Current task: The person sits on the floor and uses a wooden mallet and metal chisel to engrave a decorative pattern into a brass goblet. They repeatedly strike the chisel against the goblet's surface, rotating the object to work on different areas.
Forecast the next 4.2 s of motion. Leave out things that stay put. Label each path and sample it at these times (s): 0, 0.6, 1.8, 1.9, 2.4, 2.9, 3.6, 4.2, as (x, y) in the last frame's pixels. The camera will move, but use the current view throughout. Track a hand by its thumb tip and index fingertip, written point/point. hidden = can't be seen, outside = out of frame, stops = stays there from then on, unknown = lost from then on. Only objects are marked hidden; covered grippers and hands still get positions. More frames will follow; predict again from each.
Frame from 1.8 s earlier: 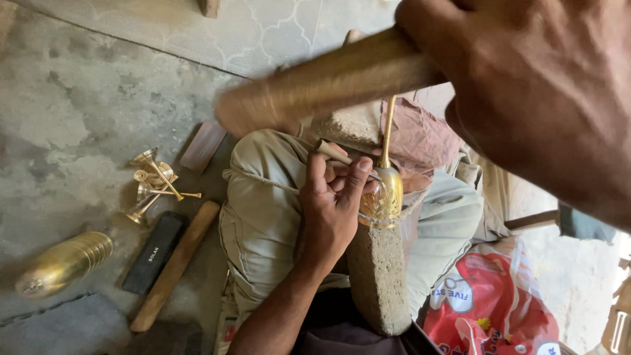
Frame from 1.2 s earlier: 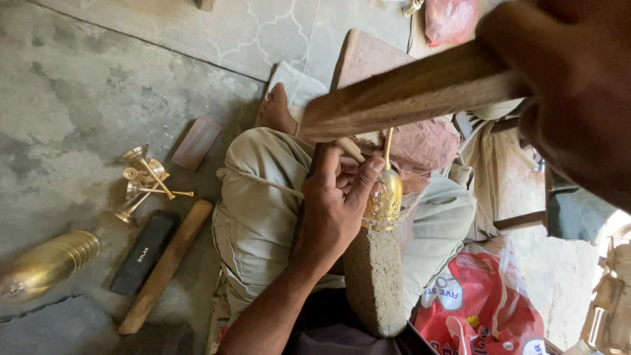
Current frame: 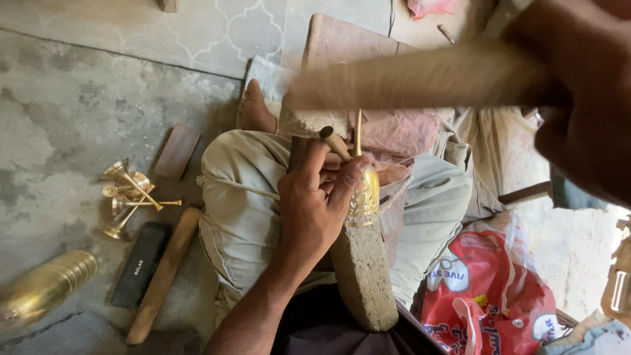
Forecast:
brass goblet: (365, 182) (365, 182) (365, 182) (365, 182) (365, 182) (365, 182) (365, 182) (383, 189)
wooden mallet stick: (429, 79) (478, 56) (532, 98) (503, 131) (531, 109) (554, 129) (428, 255) (428, 255)
metal chisel: (338, 146) (362, 150) (388, 152) (389, 153) (395, 155) (406, 157) (310, 215) (298, 277)
left hand: (366, 162)/(349, 157) (384, 168)/(365, 160) (400, 173)/(385, 158) (404, 171)/(387, 158) (409, 174)/(389, 163) (411, 177)/(398, 159) (320, 229)/(308, 210) (317, 281)/(304, 253)
right hand: (566, 86)/(515, 33) (574, 114)/(550, 60) (535, 143)/(547, 95) (535, 147)/(547, 100) (508, 156)/(530, 114) (489, 184)/(516, 150) (420, 262)/(430, 243) (375, 213)/(417, 146)

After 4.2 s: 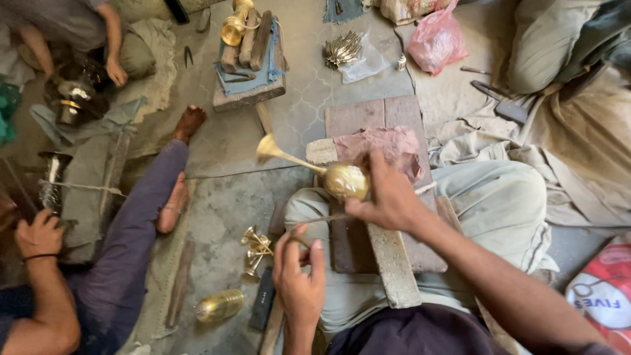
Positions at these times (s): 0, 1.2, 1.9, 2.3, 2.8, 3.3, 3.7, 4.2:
brass goblet: (341, 180) (355, 186) (355, 189) (373, 189) (358, 193) (351, 198) stops
metal chisel: (303, 240) (353, 222) (360, 220) (362, 220) (442, 196) (411, 185) (402, 183) (397, 173)
left hand: (315, 242)/(305, 226) (370, 211)/(375, 216) (378, 226)/(366, 220) (382, 230)/(367, 215) (376, 222)/(363, 221) (370, 230)/(333, 203) stops
right hand: (345, 197)/(357, 152) (395, 145)/(391, 144) (361, 226)/(370, 216) (369, 228)/(366, 222) (444, 173)/(431, 196) (394, 188)/(394, 182) (379, 184)/(381, 175) (372, 181)/(377, 173)

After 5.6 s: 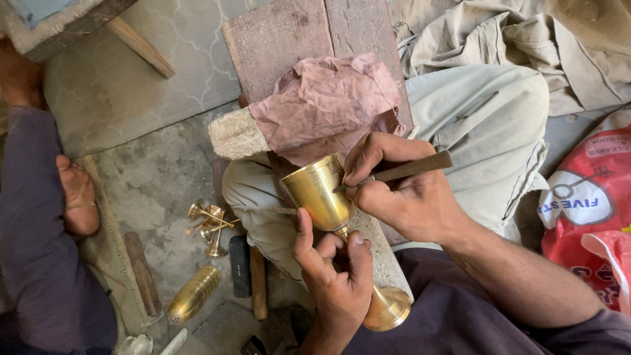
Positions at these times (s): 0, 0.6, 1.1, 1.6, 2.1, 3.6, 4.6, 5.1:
brass goblet: (321, 197) (321, 195) (324, 195) (327, 197) (325, 198) (332, 199) (317, 188) (324, 184)
metal chisel: (396, 173) (406, 190) (411, 196) (404, 180) (397, 169) (405, 230) (401, 187) (409, 196)
left hand: (358, 238)/(301, 210) (357, 238)/(300, 209) (357, 238)/(303, 208) (365, 236)/(316, 212) (367, 234)/(318, 211) (371, 235)/(318, 211) (344, 234)/(286, 159) (352, 227)/(298, 149)
right hand: (362, 189)/(359, 186) (370, 205)/(367, 203) (372, 212)/(373, 208) (364, 192)/(368, 182) (356, 184)/(360, 176) (365, 221)/(369, 214) (366, 195)/(373, 182) (368, 194)/(378, 186)

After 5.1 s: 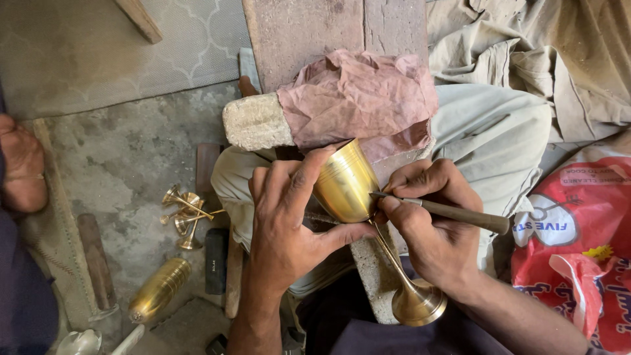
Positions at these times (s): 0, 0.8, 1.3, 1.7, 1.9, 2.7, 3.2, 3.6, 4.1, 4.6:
metal chisel: (441, 210) (442, 225) (438, 240) (430, 255) (427, 261) (425, 158) (411, 158) (411, 159) (418, 172) (428, 194)
left hand: (373, 237)/(326, 149) (374, 240)/(326, 151) (372, 241)/(326, 152) (367, 239)/(324, 153) (365, 239)/(325, 153) (360, 250)/(339, 144) (364, 250)/(338, 144) (366, 250)/(338, 144) (365, 250)/(338, 145) (363, 246)/(338, 139)
right hand: (395, 203)/(408, 197) (397, 216)/(408, 209) (389, 222)/(401, 220) (378, 228)/(393, 228) (375, 234)/(386, 233) (397, 163)/(382, 151) (380, 168)/(381, 159) (379, 169)/(380, 162) (385, 186)/(388, 181) (395, 207)/(398, 204)

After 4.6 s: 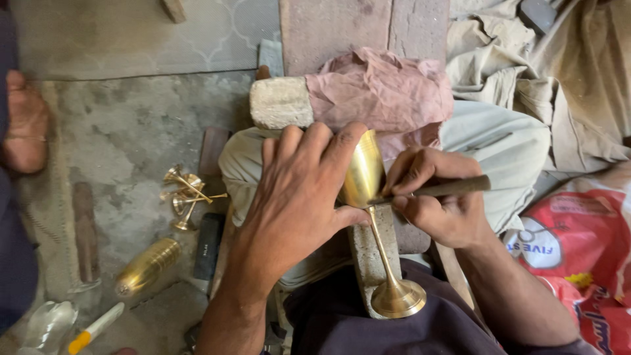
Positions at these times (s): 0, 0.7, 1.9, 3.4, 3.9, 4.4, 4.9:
brass goblet: (362, 177) (354, 176) (356, 181) (353, 178) (352, 177) (344, 183) (368, 203)
metal chisel: (434, 190) (436, 279) (413, 157) (430, 168) (436, 171) (425, 213) hidden
left hand: (368, 233)/(361, 127) (344, 207)/(325, 143) (355, 223)/(330, 141) (353, 220)/(329, 139) (352, 221)/(327, 140) (346, 220)/(319, 148) (377, 230)/(328, 187)
right hand: (402, 200)/(405, 197) (416, 284)/(410, 273) (380, 160)/(391, 156) (401, 179)/(409, 178) (409, 183)/(418, 182) (428, 215)/(399, 202) (471, 243)/(465, 201)

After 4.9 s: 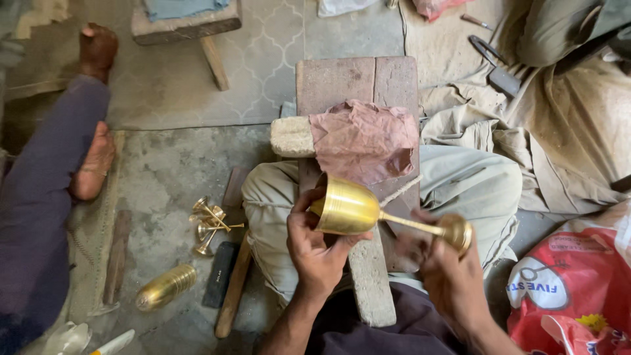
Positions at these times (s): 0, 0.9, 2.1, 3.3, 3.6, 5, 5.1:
brass goblet: (355, 209) (370, 184) (345, 169) (347, 176) (347, 175) (340, 175) (339, 176)
metal chisel: hidden hidden (343, 55) (366, 69) (361, 68) (365, 77) (357, 84)
thin rope strap: (391, 197) (391, 197) (363, 198) (347, 215) stops
left hand: (363, 232)/(325, 197) (306, 196)/(312, 177) (370, 212)/(361, 199) (261, 220)/(253, 211) (355, 189)/(331, 165) (346, 221)/(305, 187) (346, 222)/(306, 188)
right hand: (438, 242)/(436, 214) (367, 83)/(349, 36) (318, 82)/(314, 48) (327, 91)/(328, 69) (320, 96)/(333, 72) (326, 86)/(331, 79) (325, 94)/(329, 86)

